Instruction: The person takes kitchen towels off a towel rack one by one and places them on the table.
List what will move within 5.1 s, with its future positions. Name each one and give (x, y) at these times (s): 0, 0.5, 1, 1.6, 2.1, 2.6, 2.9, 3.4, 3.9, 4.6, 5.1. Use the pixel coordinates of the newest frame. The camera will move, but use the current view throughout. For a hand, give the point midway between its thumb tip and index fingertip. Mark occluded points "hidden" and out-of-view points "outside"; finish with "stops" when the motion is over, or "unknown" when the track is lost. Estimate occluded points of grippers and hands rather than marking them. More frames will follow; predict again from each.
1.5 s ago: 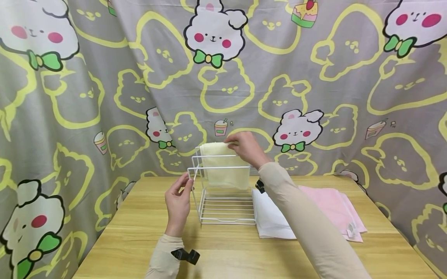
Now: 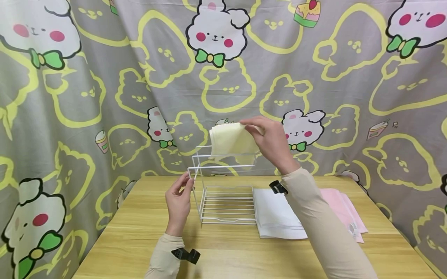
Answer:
pale yellow kitchen towel: (233, 140) (243, 137) (258, 139) (278, 152) (300, 179) (301, 214) (300, 237) (284, 264) (282, 258) (288, 254) (291, 253)
right hand: (243, 125) (256, 121) (274, 115) (299, 124) (314, 147) (307, 185) (302, 208) (291, 247) (283, 235) (287, 231) (293, 223)

